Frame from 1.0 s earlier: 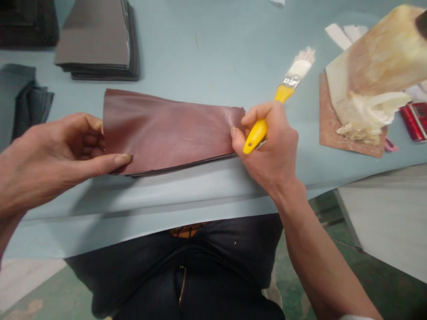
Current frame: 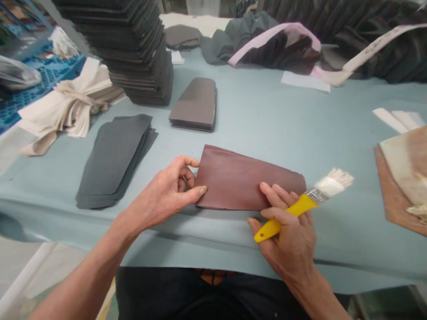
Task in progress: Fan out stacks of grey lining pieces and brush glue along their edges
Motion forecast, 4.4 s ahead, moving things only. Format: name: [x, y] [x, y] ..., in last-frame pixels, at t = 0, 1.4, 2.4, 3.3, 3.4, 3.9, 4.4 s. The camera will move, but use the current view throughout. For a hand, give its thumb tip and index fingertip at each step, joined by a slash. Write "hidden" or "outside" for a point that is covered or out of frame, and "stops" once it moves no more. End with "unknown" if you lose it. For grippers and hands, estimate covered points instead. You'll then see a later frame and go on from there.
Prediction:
yellow-handled glue brush: [304, 204] [301, 201] [287, 166] [283, 160] [269, 160] [277, 160] [288, 163]
left hand: [204, 189]/[198, 170] [238, 177]/[223, 148] [237, 174]/[234, 148] [252, 209]/[238, 151] [252, 210]/[239, 151] [253, 209]/[245, 152] [240, 214]/[231, 150]
right hand: [249, 214]/[259, 218] [254, 214]/[262, 213] [253, 183]/[256, 173] [255, 183]/[250, 174] [247, 184]/[242, 177] [240, 189]/[248, 174] [244, 196]/[257, 176]

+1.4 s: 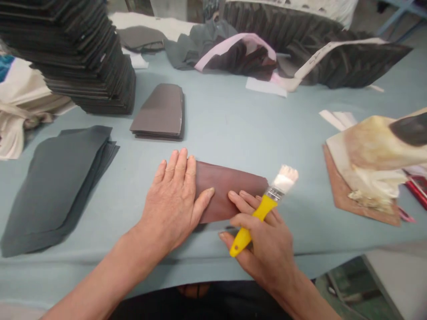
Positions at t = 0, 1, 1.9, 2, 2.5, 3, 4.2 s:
yellow-handled glue brush: [266, 207] [252, 173] [248, 168] [235, 169] [243, 168] [252, 171] [259, 170]
left hand: [209, 188]/[193, 159] [207, 185]/[203, 158] [225, 219]/[208, 160] [226, 220]/[209, 160] [226, 220]/[215, 161] [211, 229]/[201, 161] [236, 225]/[234, 167]
right hand: [225, 226]/[232, 225] [223, 193]/[226, 183] [225, 193]/[220, 184] [218, 195]/[212, 188] [213, 200]/[219, 184] [215, 208]/[227, 186] [224, 205]/[230, 184]

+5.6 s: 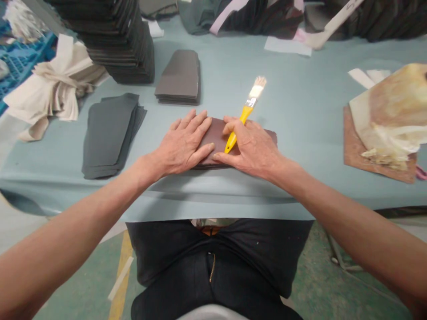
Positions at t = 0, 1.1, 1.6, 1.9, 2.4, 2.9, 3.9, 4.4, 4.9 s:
reddish-brown leather piece with grey backing: [220, 142] [232, 141] [233, 140] [231, 138] [231, 138] [232, 138] [232, 136] [233, 136] [226, 135]
yellow-handled glue brush: [246, 113] [310, 142] [301, 137] [303, 130] [300, 129] [302, 128] [313, 118] [300, 110] [283, 101]
left hand: [211, 146]/[210, 120] [211, 153]/[212, 117] [210, 151]/[211, 117] [216, 148]/[211, 110] [218, 139]/[213, 117] [220, 137]/[213, 119] [215, 139]/[212, 116] [213, 142]/[208, 116] [201, 124]/[193, 101]
right hand: [211, 157]/[221, 134] [281, 147]/[291, 144] [273, 144]/[285, 141] [275, 137]/[288, 133] [277, 130]/[286, 130] [275, 140]/[286, 129] [274, 133]/[286, 124] [279, 111]/[290, 111] [260, 109]/[271, 104]

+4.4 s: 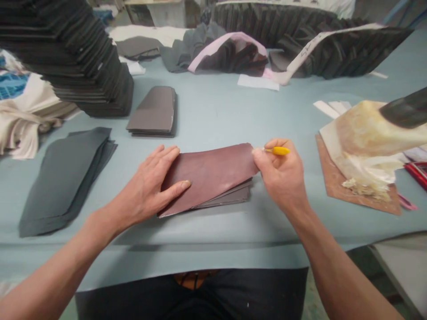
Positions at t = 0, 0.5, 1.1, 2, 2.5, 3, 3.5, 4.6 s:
reddish-brown leather piece with grey backing: [208, 175] [202, 173] [204, 166] [150, 166] [93, 100] [134, 60] [153, 103] [153, 110]
yellow-handled glue brush: [274, 150] [255, 140] [263, 139] [226, 135] [224, 158] [223, 166] [224, 167] [231, 161]
left hand: [186, 183]/[183, 152] [172, 165]/[167, 138] [184, 156]/[182, 154] [79, 160]/[114, 157] [19, 65]/[41, 73] [130, 67]/[132, 61] [158, 127]/[158, 115] [148, 159]/[147, 146]
right hand: [252, 151]/[265, 149] [233, 148]/[244, 141] [237, 143]/[252, 139] [196, 137]/[218, 136] [200, 174]/[203, 170] [204, 177]/[201, 183] [207, 179]/[202, 186] [208, 179]/[210, 177]

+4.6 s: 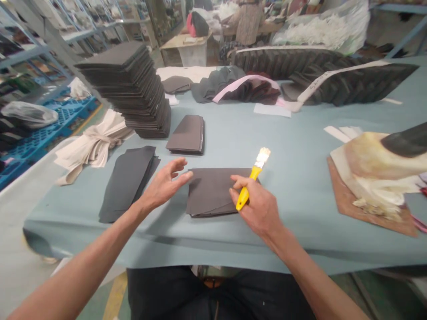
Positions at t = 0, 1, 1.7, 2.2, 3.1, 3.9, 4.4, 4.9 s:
yellow-handled glue brush: [254, 177] [262, 172] [273, 184] [279, 186] [270, 188] [282, 192] [290, 195] [328, 190]
stack of grey lining pieces: [220, 191] [225, 193] [228, 194] [230, 196] [232, 197] [229, 199] [235, 195] [235, 195]
left hand: [191, 172]/[186, 162] [211, 216]/[196, 180] [210, 213]/[193, 179] [211, 217]/[195, 182] [216, 221]/[199, 186] [216, 220]/[198, 187] [133, 200]/[127, 183] [204, 208]/[210, 196]
right hand: [235, 189]/[237, 188] [242, 182]/[247, 177] [257, 188]/[259, 180] [259, 193]/[266, 183] [251, 193]/[262, 188] unknown

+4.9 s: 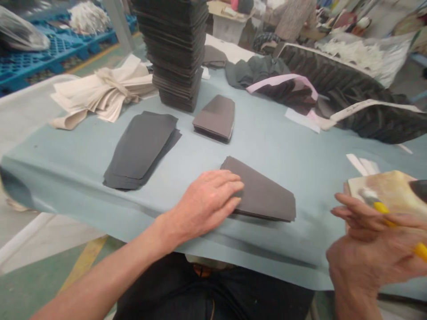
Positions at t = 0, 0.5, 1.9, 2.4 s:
yellow-handled glue brush: [390, 218] [289, 152] [262, 140] [258, 134]
left hand: [238, 199]/[244, 188] [253, 197]/[254, 192] [259, 195]/[257, 187] [260, 195]/[257, 188]
right hand: [409, 226]/[395, 222] [313, 132]/[282, 149] [264, 120]/[262, 137] [250, 120]/[251, 138]

